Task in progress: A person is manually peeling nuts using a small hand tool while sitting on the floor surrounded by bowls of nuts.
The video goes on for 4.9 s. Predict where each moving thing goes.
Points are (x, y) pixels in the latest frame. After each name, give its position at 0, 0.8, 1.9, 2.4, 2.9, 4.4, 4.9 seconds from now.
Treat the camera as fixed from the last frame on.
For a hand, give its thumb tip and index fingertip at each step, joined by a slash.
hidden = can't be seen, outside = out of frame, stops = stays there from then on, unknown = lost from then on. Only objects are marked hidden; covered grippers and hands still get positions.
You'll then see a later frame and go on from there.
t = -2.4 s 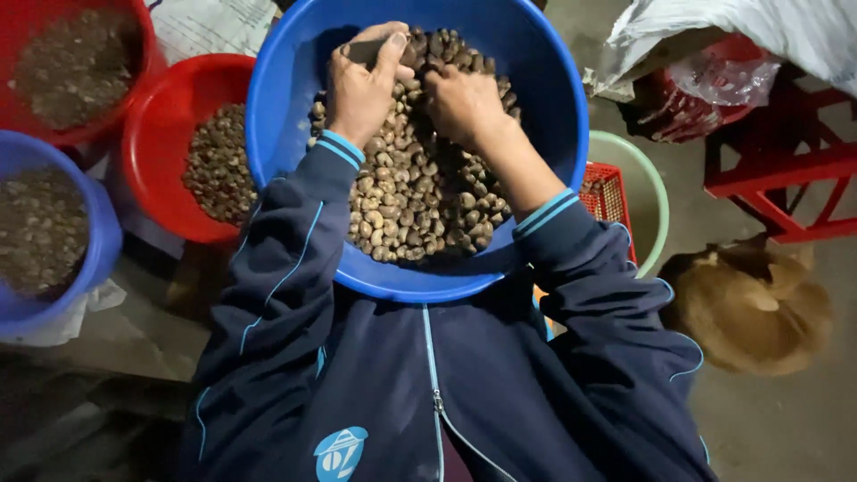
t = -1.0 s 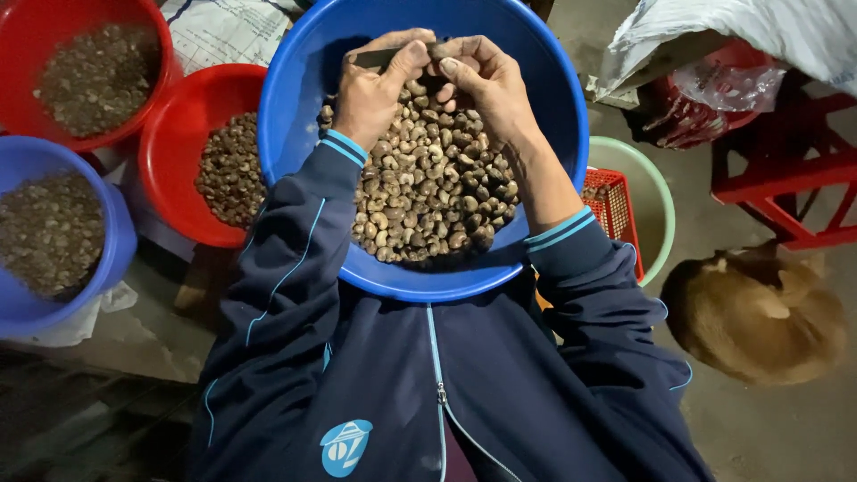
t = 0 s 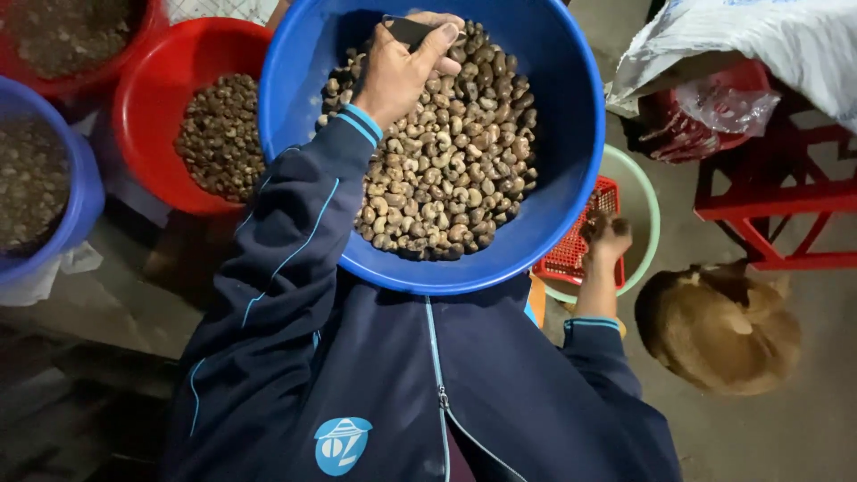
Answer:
right hand: (605, 214)/(609, 216) (478, 89)/(476, 74) (465, 53)/(485, 34) (458, 57)/(474, 38) (471, 53)/(476, 28) (658, 60)/(675, 59) (613, 198)/(624, 194)

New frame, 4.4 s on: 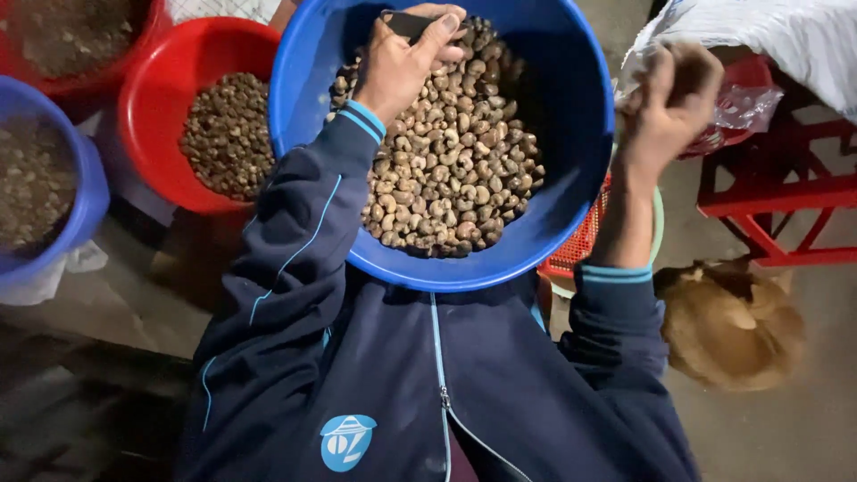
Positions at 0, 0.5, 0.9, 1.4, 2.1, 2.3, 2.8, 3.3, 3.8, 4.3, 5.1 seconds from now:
small dark peeling blade: (408, 24) (419, 36) (430, 70) (411, 50) (418, 45) (415, 52) (413, 51) (418, 54) (419, 58) (419, 57) (416, 48)
left hand: (452, 23)/(459, 14) (462, 38)/(468, 27) (463, 54)/(467, 33) (440, 42)/(444, 25) (463, 46)/(473, 34) (460, 52)/(471, 39) (454, 48)/(464, 36) (463, 57)/(473, 46) (465, 58)/(473, 46) (464, 58)/(474, 44) (454, 46)/(462, 37)
right hand: (658, 53)/(674, 51) (614, 193)/(625, 190) (525, 45)/(528, 17) (472, 53)/(472, 48) (482, 64)/(481, 45) (479, 66)/(479, 51) (467, 80)/(475, 64) (479, 67)/(471, 69) (492, 57)/(483, 50) (481, 65)/(477, 42) (606, 214)/(609, 215)

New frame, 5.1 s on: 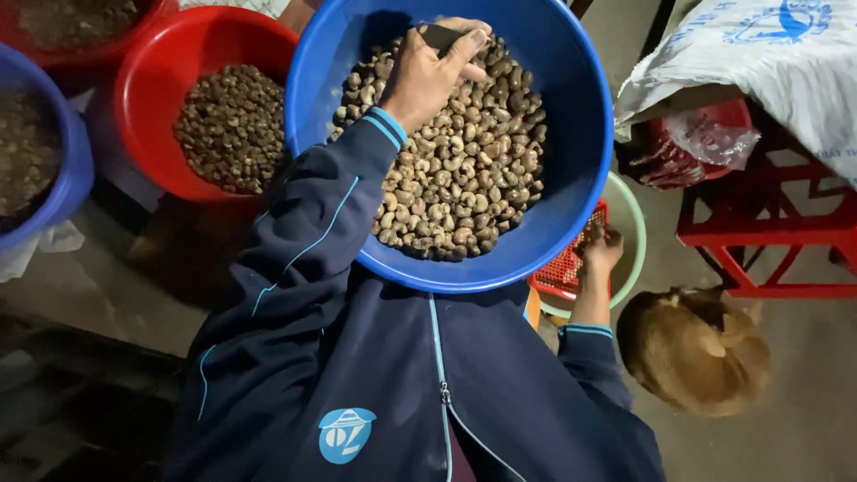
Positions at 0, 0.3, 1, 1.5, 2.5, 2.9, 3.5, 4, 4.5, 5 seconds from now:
small dark peeling blade: (442, 37) (443, 37) (455, 51) (442, 47) (443, 48) (442, 45) (442, 47) (440, 42) stops
left hand: (481, 39)/(489, 32) (483, 40)/(488, 28) (482, 52)/(485, 38) (489, 48)/(496, 40) (490, 55)/(498, 48) (485, 51)/(496, 41) (489, 54)/(500, 42) (488, 44)/(495, 33) (485, 50)/(488, 35) (473, 45)/(481, 35)
right hand: (601, 224)/(603, 225) (657, 153)/(672, 143) (500, 116)/(505, 105) (514, 63)/(512, 45) (490, 74)/(501, 42) (493, 74)/(501, 41) (505, 65)/(500, 38) (497, 68)/(506, 41) (499, 70)/(504, 49) (664, 153)/(670, 145)

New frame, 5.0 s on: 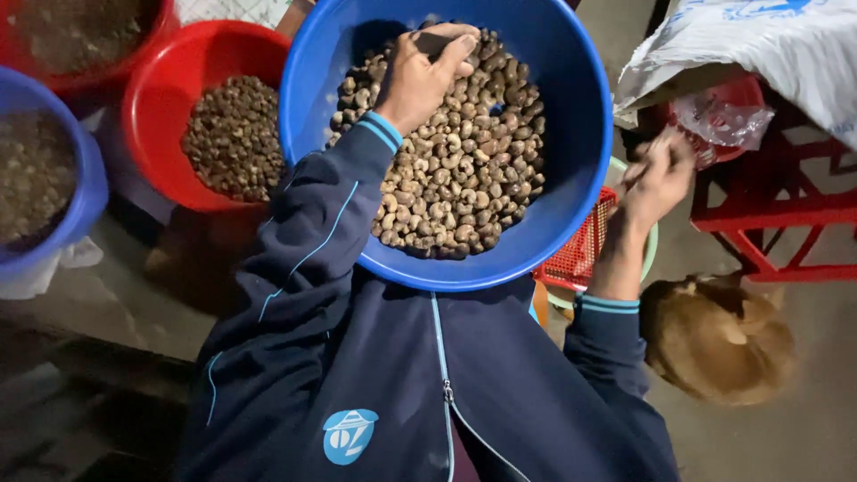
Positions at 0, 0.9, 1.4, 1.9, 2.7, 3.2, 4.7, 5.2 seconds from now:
small dark peeling blade: (433, 42) (444, 62) (449, 59) (441, 59) (438, 58) (430, 53) (442, 62) (438, 59)
left hand: (469, 43)/(476, 33) (474, 64)/(481, 50) (473, 58)/(478, 44) (480, 64)/(484, 51) (478, 62)/(483, 50) (473, 52)/(481, 38) (484, 64)/(491, 56) (482, 60)/(492, 56)
right hand: (665, 141)/(670, 133) (528, 109)/(518, 73) (485, 125)/(485, 104) (486, 76)/(485, 60) (483, 73)/(489, 51) (488, 70)/(488, 54) (487, 75)/(495, 55) (497, 67)/(498, 50)

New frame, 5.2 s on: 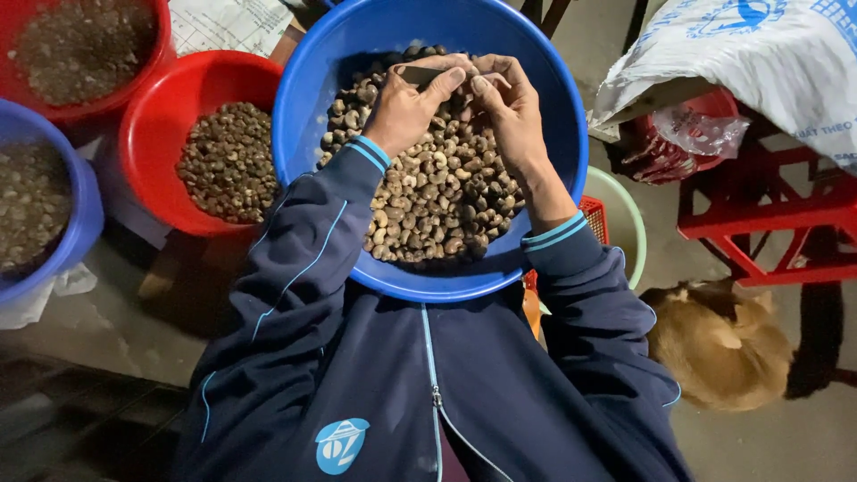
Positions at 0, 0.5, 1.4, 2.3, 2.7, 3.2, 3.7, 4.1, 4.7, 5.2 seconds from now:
small dark peeling blade: (420, 75) (420, 78) (413, 71) (421, 76) (431, 88) (411, 80) (402, 80) (402, 76) (403, 75) (410, 78)
left hand: (462, 76)/(471, 72) (463, 78)/(468, 66) (448, 67)/(456, 54) (449, 76)/(454, 61) (452, 83)/(455, 69) (445, 76)/(453, 64) (440, 75)/(446, 67) (445, 74)/(451, 61) (445, 71)/(452, 60) (451, 76)/(455, 66)
right hand: (477, 82)/(477, 66) (468, 91)/(476, 72) (631, 120)/(651, 108) (577, 111)/(584, 90) (484, 147)/(470, 136) (458, 91)/(453, 83) (464, 82)/(459, 70) (466, 81)/(457, 71) (469, 83)/(460, 71) (469, 80)/(463, 67)

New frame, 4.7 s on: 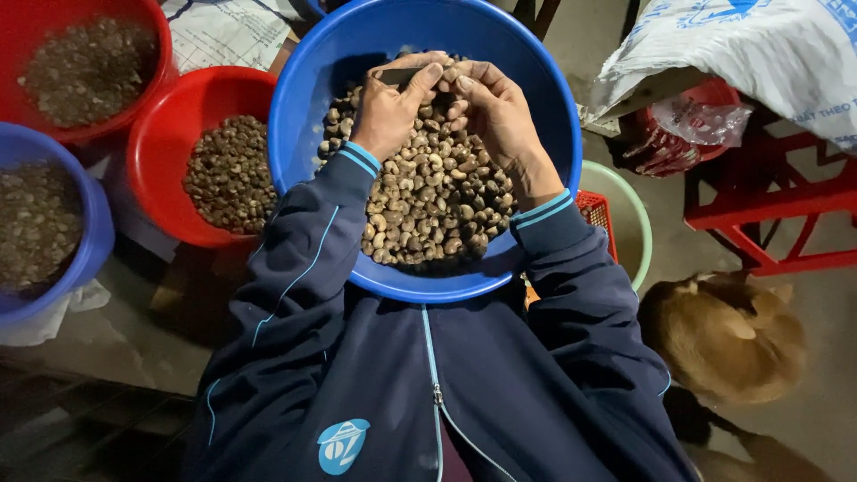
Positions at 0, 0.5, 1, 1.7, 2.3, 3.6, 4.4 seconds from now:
small dark peeling blade: (398, 76) (404, 80) (410, 80) (409, 82) (402, 80) (412, 89) hidden
left hand: (438, 71)/(445, 60) (445, 76)/(449, 66) (448, 78)/(451, 67) (447, 79)/(453, 72) (443, 75)/(448, 65) (445, 84)/(447, 68) (483, 53)/(485, 34)
right hand: (464, 81)/(455, 70) (464, 79)/(458, 66) (460, 79)/(452, 67) (452, 91)/(450, 70) (472, 89)/(483, 71) (471, 138)/(461, 105) (466, 120)/(466, 95)

